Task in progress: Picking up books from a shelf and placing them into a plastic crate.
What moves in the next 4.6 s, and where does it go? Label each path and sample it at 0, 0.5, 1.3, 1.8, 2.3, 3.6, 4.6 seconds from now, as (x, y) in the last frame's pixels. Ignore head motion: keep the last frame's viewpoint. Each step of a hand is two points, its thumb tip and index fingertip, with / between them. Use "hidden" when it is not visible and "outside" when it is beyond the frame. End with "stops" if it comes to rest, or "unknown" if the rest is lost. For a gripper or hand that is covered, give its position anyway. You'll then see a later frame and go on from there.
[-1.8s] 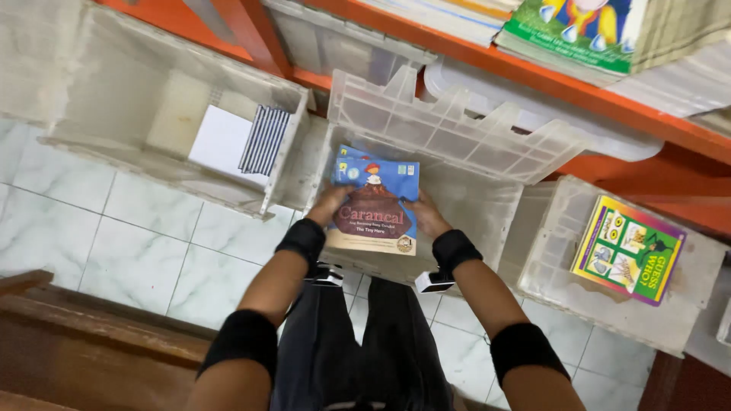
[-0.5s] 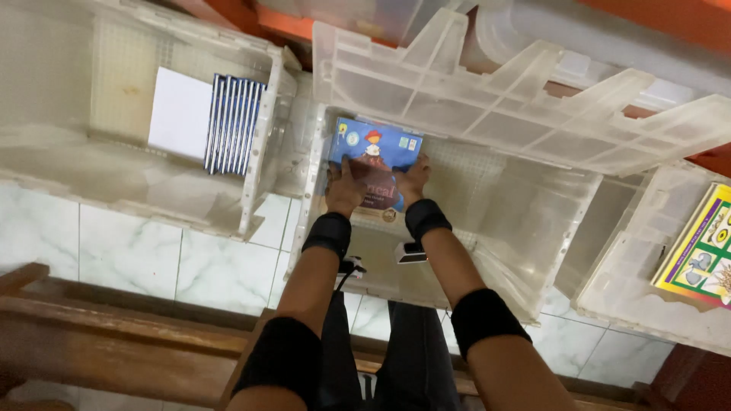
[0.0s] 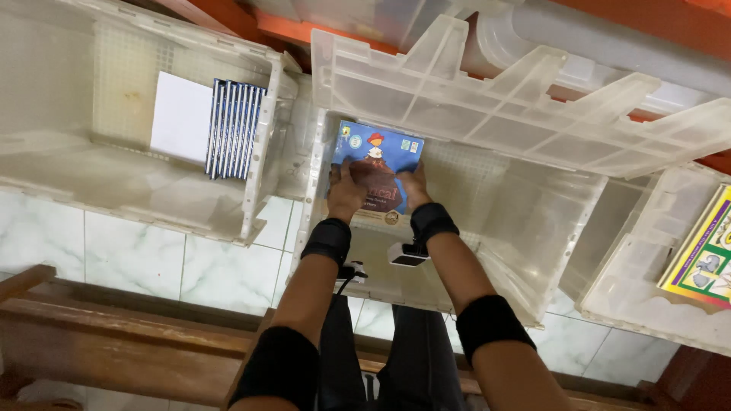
blue Carancal book: (376, 174) (374, 181) (363, 256) (363, 256) (363, 256) hidden hidden
blue Carancal book: hidden hidden hidden outside (448, 215) (382, 181) (376, 185)
left hand: (363, 187)/(343, 156) (361, 187)/(338, 158) outside outside (298, 283)/(296, 210) (363, 186)/(331, 165) (366, 189)/(339, 161)
right hand: (398, 173)/(408, 156) (397, 184)/(410, 159) (421, 197)/(411, 175) (511, 220)/(506, 186) (560, 215)/(562, 137) (406, 181)/(410, 167) (393, 183)/(413, 169)

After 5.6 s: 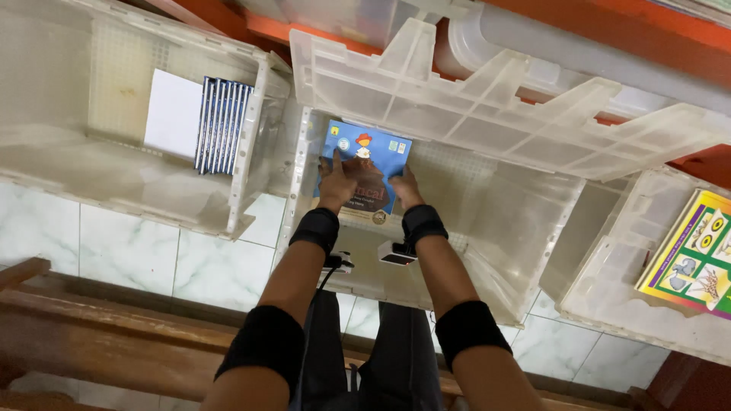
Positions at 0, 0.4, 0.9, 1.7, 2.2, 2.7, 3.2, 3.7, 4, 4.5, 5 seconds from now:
blue Carancal book: (362, 172) (357, 193) (357, 193) (357, 193) (357, 193) (357, 193) (357, 193) hidden hidden hidden hidden
blue Carancal book: hidden hidden hidden hidden (685, 98) (399, 270) (381, 195) (374, 174) (371, 175) stops
left hand: (354, 181)/(333, 147) (356, 176)/(359, 162) (356, 129)/(348, 87) outside (326, 56)/outside (363, 144)/(410, 167) (366, 183)/(334, 169) (359, 173)/(330, 155) (364, 178)/(337, 159) (360, 185)/(336, 160) (358, 191)/(333, 162)
right hand: (390, 178)/(394, 163) (389, 178)/(412, 161) (426, 116)/(414, 105) outside (613, 14)/outside (430, 188)/(409, 163) (411, 193)/(411, 183) (405, 184)/(402, 167) (402, 183)/(410, 173) (398, 182)/(410, 174) (401, 180)/(419, 170)

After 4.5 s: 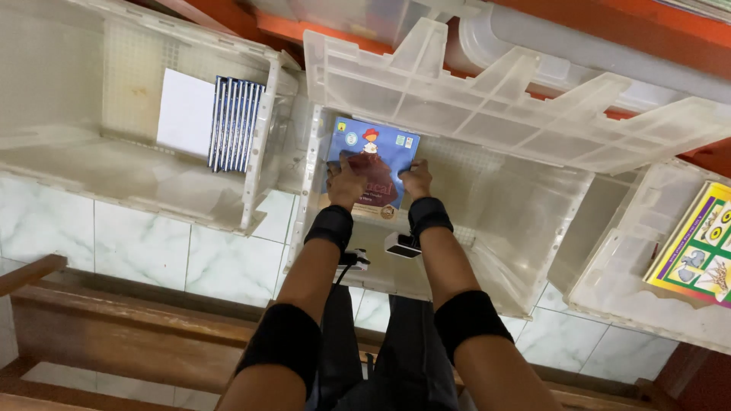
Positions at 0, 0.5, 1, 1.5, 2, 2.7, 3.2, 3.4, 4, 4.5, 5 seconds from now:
blue Carancal book: (370, 168) (371, 171) (370, 172) (360, 204) (360, 204) (360, 204) (360, 204) (360, 204) hidden hidden hidden
blue Carancal book: hidden hidden hidden hidden hidden hidden (612, 44) (562, 174) (381, 220) (379, 174) (374, 165)
left hand: (361, 176)/(337, 151) (360, 181)/(334, 152) (357, 180)/(333, 155) (369, 168)/(353, 128) unknown
right hand: (400, 172)/(412, 164) (403, 170)/(421, 160) (399, 174)/(415, 161) (426, 171)/(423, 152) outside outside (601, 27)/outside (566, 77)/(578, 26) (434, 210)/(422, 186) (405, 188)/(404, 177) (400, 178)/(406, 164)

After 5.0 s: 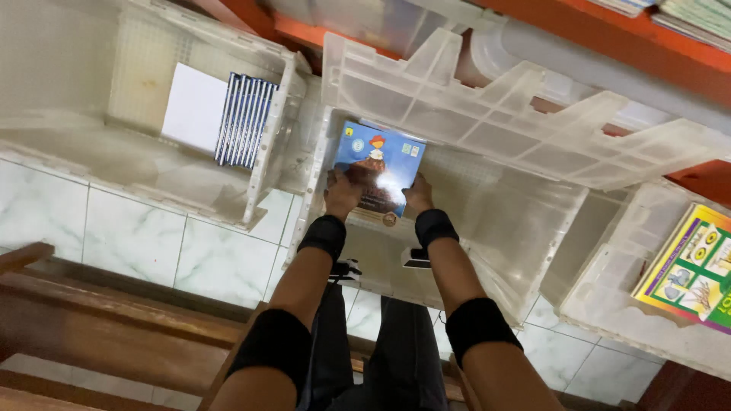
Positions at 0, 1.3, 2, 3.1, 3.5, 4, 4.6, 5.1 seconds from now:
blue Carancal book: (376, 174) (369, 179) (368, 186) (384, 229) stops
blue Carancal book: hidden hidden hidden hidden hidden hidden (694, 312) (469, 228)
left hand: (362, 184)/(333, 167) (361, 185)/(338, 155) (354, 187)/(340, 157) outside unknown

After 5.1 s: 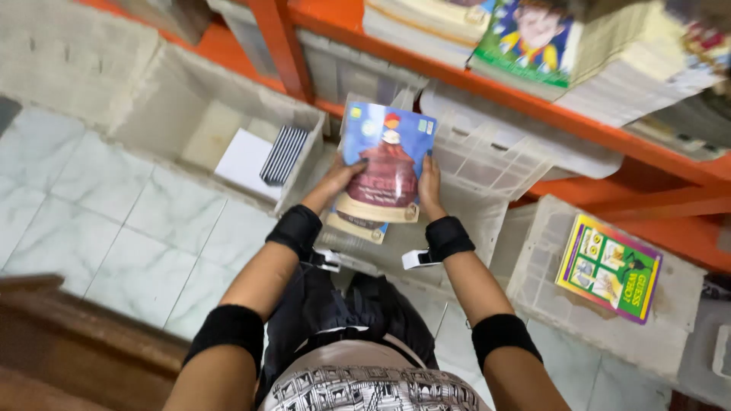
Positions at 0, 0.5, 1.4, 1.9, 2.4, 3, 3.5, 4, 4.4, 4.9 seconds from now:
blue Carancal book: (385, 161) (367, 210) (369, 206) (371, 205) (370, 207) (356, 212) stops
blue Carancal book: outside outside outside outside outside outside outside (432, 8) (411, 39) (374, 165)
left hand: (365, 159)/(358, 156) (356, 209)/(331, 194) (358, 213)/(341, 197) (359, 214)/(344, 197) (360, 214)/(344, 197) (357, 204)/(356, 183) (379, 56)/(391, 11) (375, 32)/(360, 6) (355, 70)/(359, 52) (343, 150)/(360, 149)
right hand: (430, 155)/(415, 153) (391, 218)/(391, 201) (385, 216)/(397, 206) (387, 212)/(395, 201) (383, 214)/(391, 204) (381, 209)/(391, 196) (436, 76)/(443, 44) (469, 46)/(488, 34) (433, 101)/(440, 66) (418, 166)/(407, 166)

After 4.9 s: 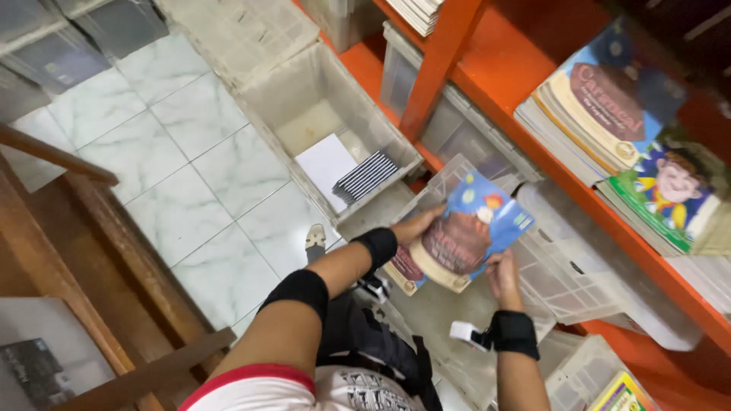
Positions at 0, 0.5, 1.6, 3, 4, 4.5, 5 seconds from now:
blue Carancal book: (468, 231) (414, 249) (430, 238) (424, 243) stops
blue Carancal book: (609, 94) (609, 94) (609, 94) (609, 94) (663, 84) (528, 177) (445, 233)
left hand: (448, 205)/(461, 209) (405, 244)/(384, 229) (414, 239)/(402, 222) (440, 238)/(448, 224) (536, 81)/(530, 51) (454, 168)/(467, 140) (418, 238)/(410, 215)
right hand: (505, 248)/(493, 243) (429, 258)/(427, 250) (434, 258)/(449, 251) (443, 270)/(461, 266) (613, 147)/(638, 146) (507, 221)/(515, 206) (448, 264)/(458, 249)

